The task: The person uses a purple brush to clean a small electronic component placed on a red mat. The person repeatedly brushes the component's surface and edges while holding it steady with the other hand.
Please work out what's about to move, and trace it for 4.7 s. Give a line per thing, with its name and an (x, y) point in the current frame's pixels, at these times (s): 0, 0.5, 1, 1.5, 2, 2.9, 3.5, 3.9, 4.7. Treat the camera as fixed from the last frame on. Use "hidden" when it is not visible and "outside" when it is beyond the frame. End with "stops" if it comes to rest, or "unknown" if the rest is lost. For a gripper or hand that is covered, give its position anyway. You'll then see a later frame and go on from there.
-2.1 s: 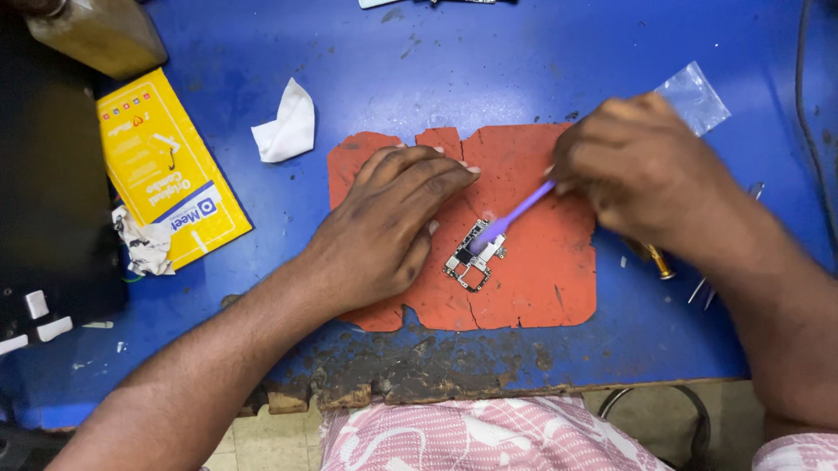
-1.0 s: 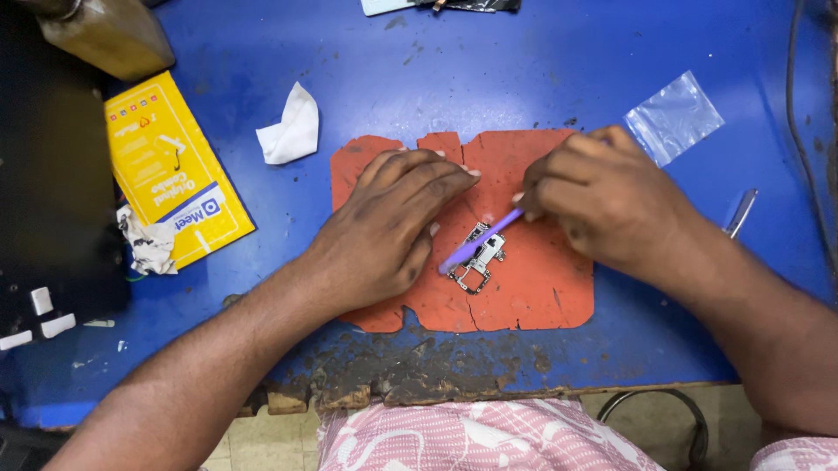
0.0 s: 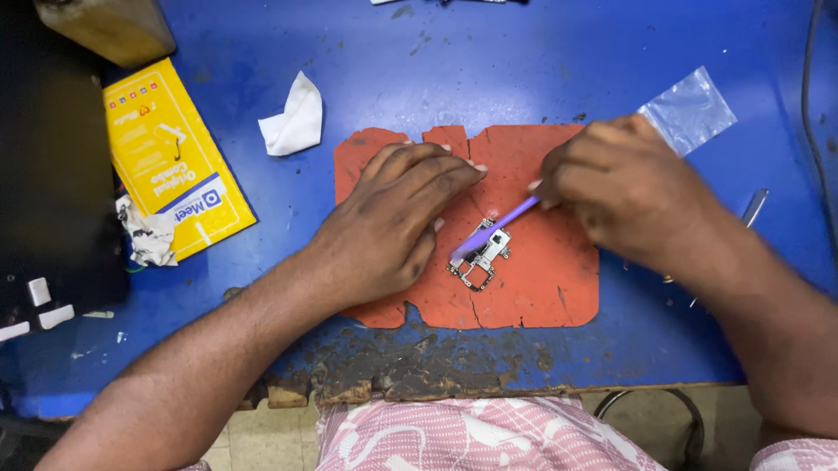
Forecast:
purple toothbrush: (501, 222) (507, 212) (516, 210) (506, 229) (520, 215) (503, 239) (499, 236) (506, 221) (506, 237)

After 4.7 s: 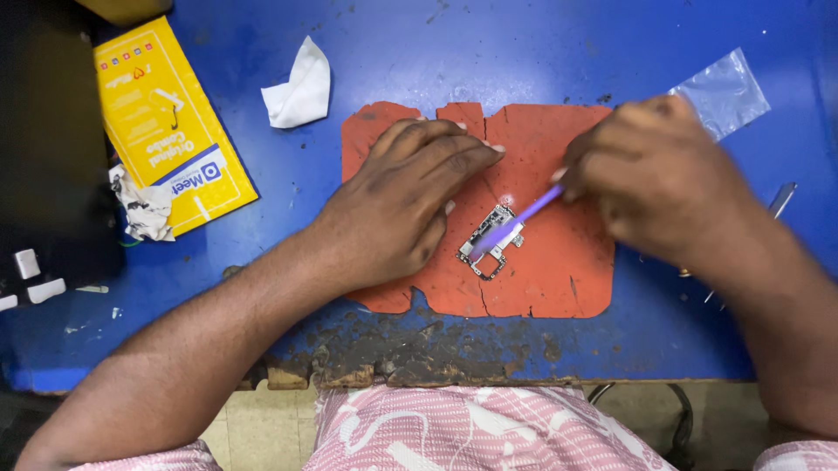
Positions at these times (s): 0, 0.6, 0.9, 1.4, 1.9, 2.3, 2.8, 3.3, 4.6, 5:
purple toothbrush: (521, 217) (516, 210) (521, 197) (533, 189) (507, 221) (523, 211) (522, 206) (535, 189) (532, 185) (514, 207)

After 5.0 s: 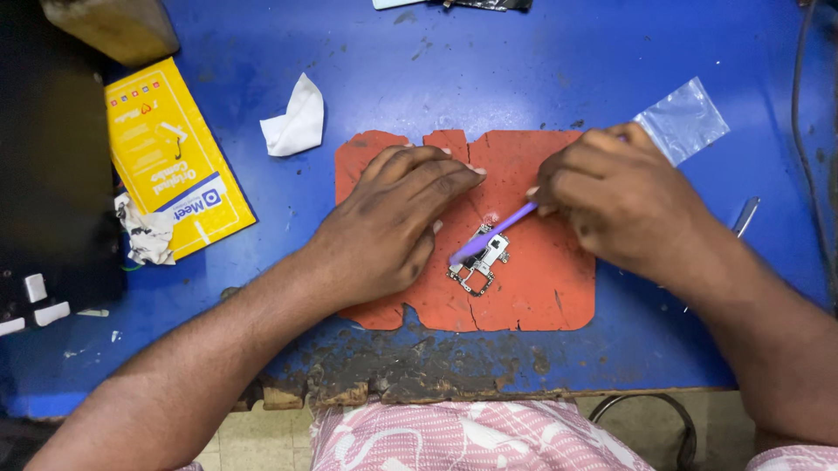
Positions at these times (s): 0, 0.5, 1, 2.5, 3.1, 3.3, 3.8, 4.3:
purple toothbrush: (500, 226) (523, 208) (502, 244) (505, 220) (510, 215) (512, 217) (498, 236) (521, 209)

